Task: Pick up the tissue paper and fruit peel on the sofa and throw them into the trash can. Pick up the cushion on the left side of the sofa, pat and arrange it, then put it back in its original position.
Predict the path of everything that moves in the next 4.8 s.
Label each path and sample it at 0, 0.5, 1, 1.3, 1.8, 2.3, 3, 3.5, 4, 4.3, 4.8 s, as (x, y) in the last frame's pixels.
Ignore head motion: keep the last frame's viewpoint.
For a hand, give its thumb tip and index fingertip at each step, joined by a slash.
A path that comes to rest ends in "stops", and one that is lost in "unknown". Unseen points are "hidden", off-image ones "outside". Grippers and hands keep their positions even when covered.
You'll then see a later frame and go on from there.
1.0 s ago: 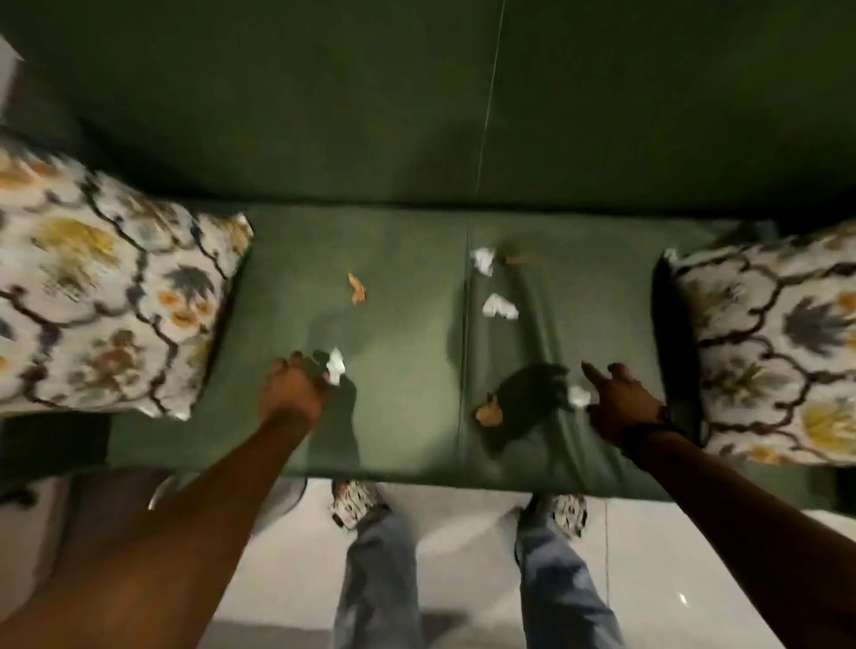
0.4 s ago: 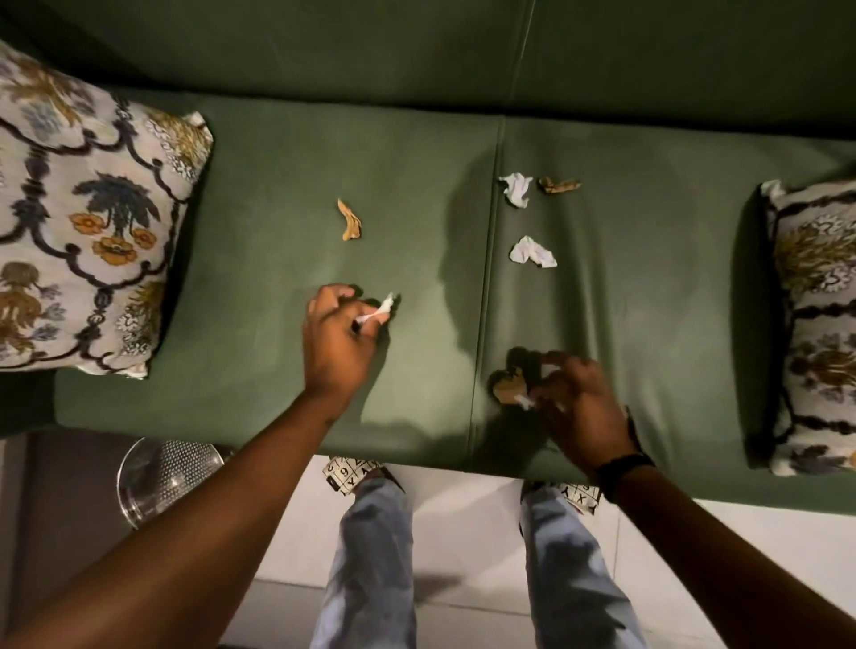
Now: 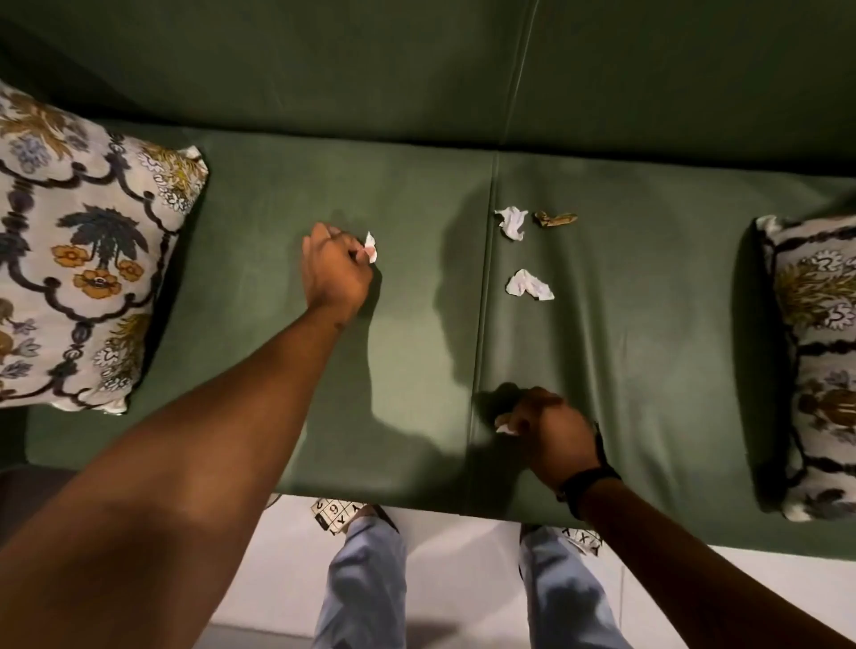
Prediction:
crumpled white tissue: (370, 248) (353, 338) (114, 549) hidden hidden hidden hidden hidden hidden hidden hidden
crumpled white tissue: (528, 285) (515, 297) hidden hidden hidden hidden hidden hidden hidden hidden hidden
thin brown peel strip: (555, 218) (555, 218) hidden hidden hidden (531, 240) hidden hidden hidden hidden hidden
floral patterned cushion: (74, 254) (74, 254) (74, 254) (74, 254) (74, 254) (74, 254) (74, 254) outside (21, 84) (164, 35) (118, 9)
left hand: (356, 251)/(360, 258) (342, 354)/(350, 358) (123, 548)/(97, 560) (90, 553)/(103, 537) (435, 286)/(423, 271) (488, 234)/(495, 237) (101, 550)/(96, 536) outside outside (26, 37)/outside (191, 127)/(161, 164)
right hand: (509, 420)/(513, 422) (516, 289)/(524, 298) (167, 532)/(162, 534) (147, 528)/(148, 524) (517, 257)/(522, 222) (547, 239)/(535, 235) (133, 521)/(133, 502) outside (54, 29)/outside (243, 76)/(326, 26) (411, 148)/(491, 130)

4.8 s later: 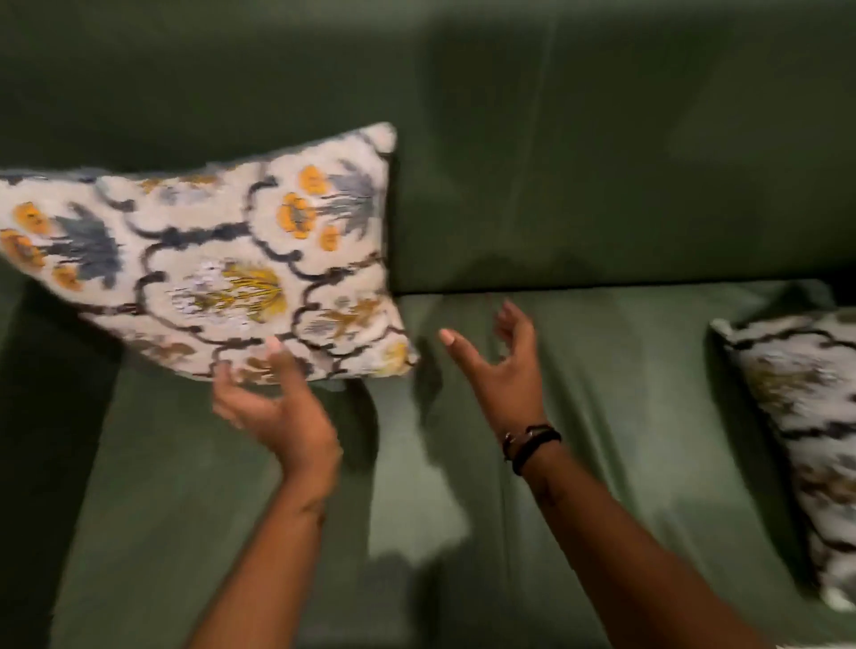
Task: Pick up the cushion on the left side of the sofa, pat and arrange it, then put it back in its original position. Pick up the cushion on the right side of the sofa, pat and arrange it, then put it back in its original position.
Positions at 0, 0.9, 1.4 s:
floral patterned cushion: (807, 428) outside (753, 249)
left hand: (275, 344)/(235, 362) outside (725, 310)/(613, 269)
right hand: (443, 335)/(497, 303) outside (801, 326)/(844, 282)

